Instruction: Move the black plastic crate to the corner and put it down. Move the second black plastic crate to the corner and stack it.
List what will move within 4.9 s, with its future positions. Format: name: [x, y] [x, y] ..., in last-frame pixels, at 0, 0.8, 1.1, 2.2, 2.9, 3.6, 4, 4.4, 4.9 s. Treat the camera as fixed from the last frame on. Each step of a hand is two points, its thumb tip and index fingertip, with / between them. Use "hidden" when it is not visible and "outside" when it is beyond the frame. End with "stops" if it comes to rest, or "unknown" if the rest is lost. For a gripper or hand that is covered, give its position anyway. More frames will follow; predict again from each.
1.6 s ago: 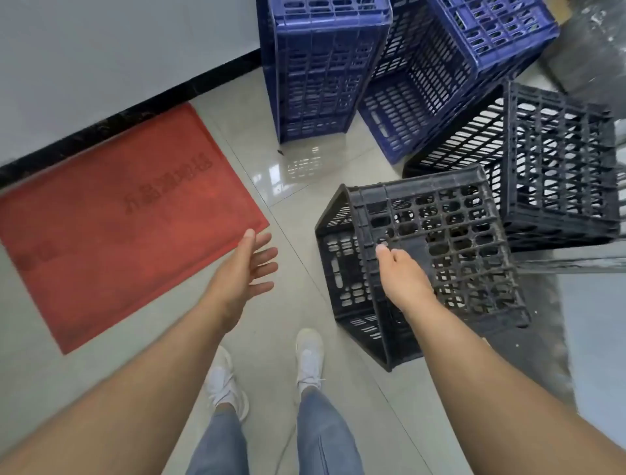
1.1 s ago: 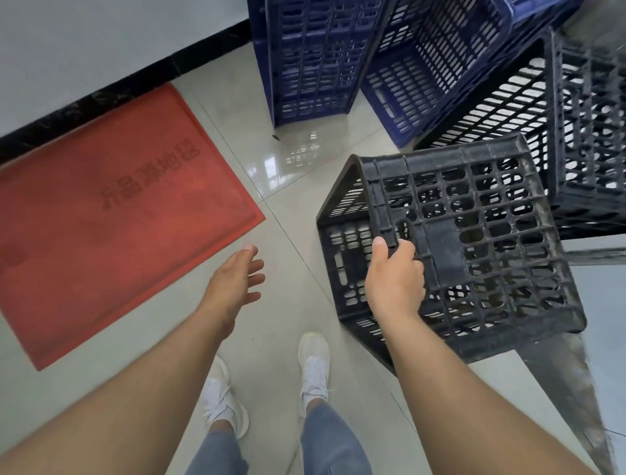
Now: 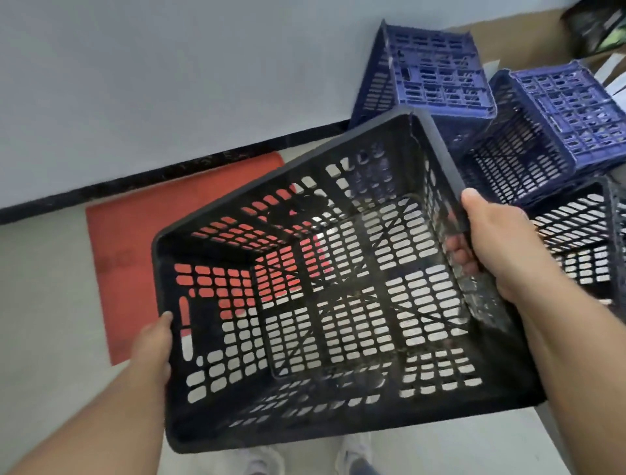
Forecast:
black plastic crate: [347, 294] outside outside outside [4, 399] outside stops
left hand: [171, 311]/[177, 324] outside outside outside outside outside outside [5, 297]/[17, 304] [156, 213]/[156, 218]
right hand: [463, 189]/[439, 218] outside outside outside outside outside outside [108, 223]/[123, 213] [272, 133]/[277, 140]

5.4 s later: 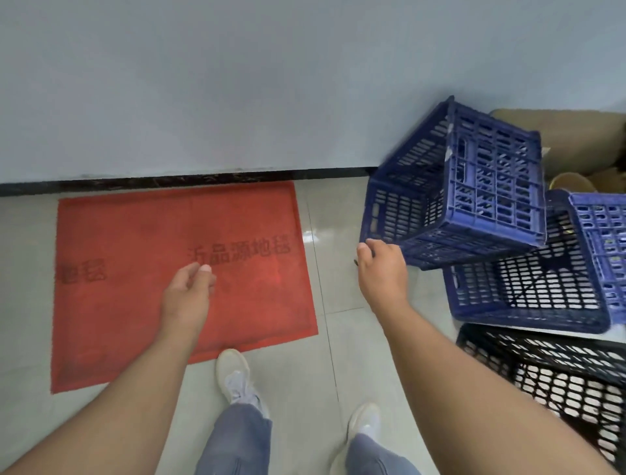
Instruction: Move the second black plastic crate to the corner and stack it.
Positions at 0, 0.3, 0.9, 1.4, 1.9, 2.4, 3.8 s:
black plastic crate: [553, 387] [553, 387] [553, 387] [553, 387] outside [518, 414] [203, 264]
left hand: [205, 267]/[202, 261] [346, 288]/[336, 282] [529, 335]/[515, 330] [508, 342]/[497, 336] [513, 348]/[503, 344] [426, 343]/[397, 346] [64, 260]/[71, 266]
right hand: [367, 244]/[361, 251] [462, 298]/[458, 291] outside [620, 406]/outside outside outside [291, 224]/[292, 233]

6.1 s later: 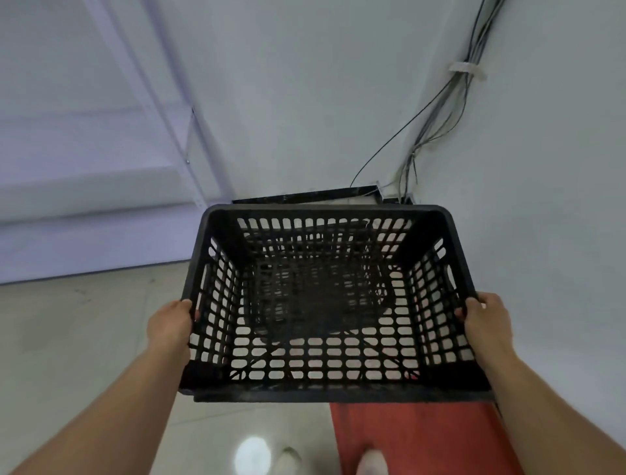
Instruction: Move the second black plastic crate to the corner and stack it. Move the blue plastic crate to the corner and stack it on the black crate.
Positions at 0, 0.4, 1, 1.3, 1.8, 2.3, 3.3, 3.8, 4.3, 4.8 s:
black plastic crate: [328, 304] [324, 275] [318, 260] [316, 261] [316, 262] [314, 259] [316, 246] stops
left hand: [189, 303]/[196, 304] [218, 263]/[226, 265] [227, 240]/[232, 242] [225, 241]/[228, 245] [226, 244]/[230, 245] [225, 248]/[227, 253] [296, 276]/[297, 267] outside unknown
right hand: [472, 301]/[466, 298] [427, 240]/[424, 240] [403, 219]/[401, 218] [401, 220]/[398, 219] [403, 221]/[400, 221] [404, 223]/[404, 227] [450, 299]/[446, 297] outside unknown

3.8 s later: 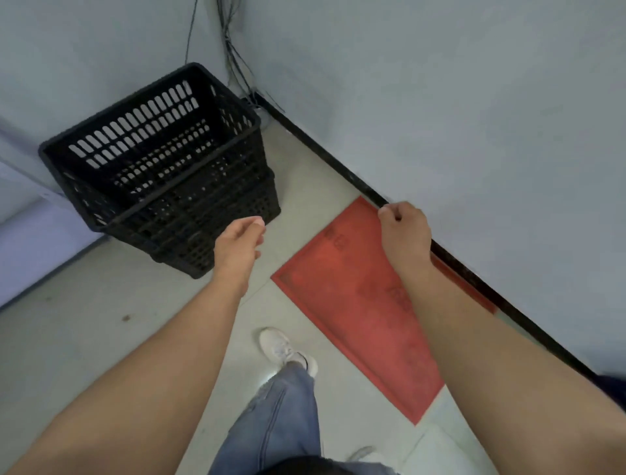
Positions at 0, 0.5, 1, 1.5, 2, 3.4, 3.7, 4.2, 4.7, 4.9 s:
blue plastic crate: [614, 384] [614, 384] [614, 384] [614, 384] [614, 384] [575, 440] [529, 393] [489, 376] [447, 329] [420, 306]
left hand: [260, 221]/[263, 218] [515, 358]/[523, 358] outside outside outside/[625, 360] [566, 341]/[565, 337] [532, 309]/[525, 304] unknown
right hand: [385, 208]/[382, 209] outside outside outside outside outside outside outside outside/[609, 343] [586, 338]/[570, 335]

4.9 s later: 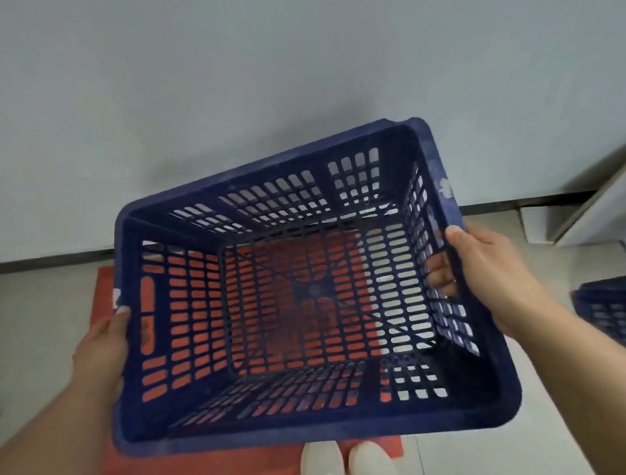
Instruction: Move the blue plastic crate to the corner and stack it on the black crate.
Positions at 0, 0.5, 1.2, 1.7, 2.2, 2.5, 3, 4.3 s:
blue plastic crate: [308, 294] [256, 319] [253, 318] [248, 328] outside hidden hidden hidden
left hand: [125, 305]/[135, 319] [108, 340]/[121, 346] [103, 348]/[115, 350] [83, 369]/[95, 370] outside unknown
right hand: [447, 227]/[428, 240] [369, 278]/[361, 285] [373, 284]/[362, 298] [368, 279]/[358, 294] [232, 247]/[236, 296] outside unknown

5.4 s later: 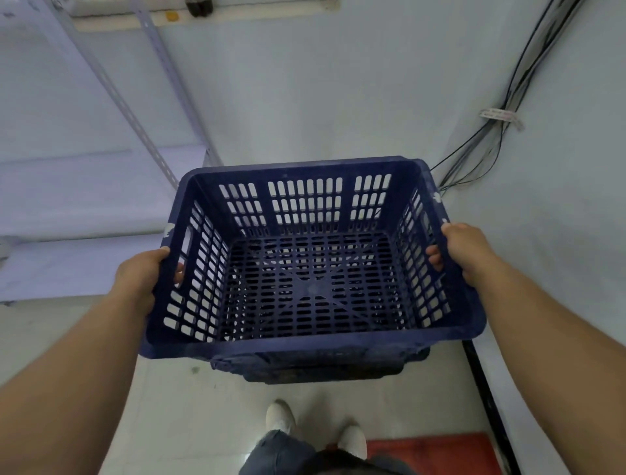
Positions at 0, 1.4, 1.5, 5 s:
left hand: [170, 247]/[179, 258] [182, 236]/[189, 242] [178, 239]/[186, 246] [139, 307]/[161, 301]
right hand: [444, 225]/[436, 228] [449, 217]/[440, 222] [447, 220]/[439, 224] [466, 316]/[456, 305]

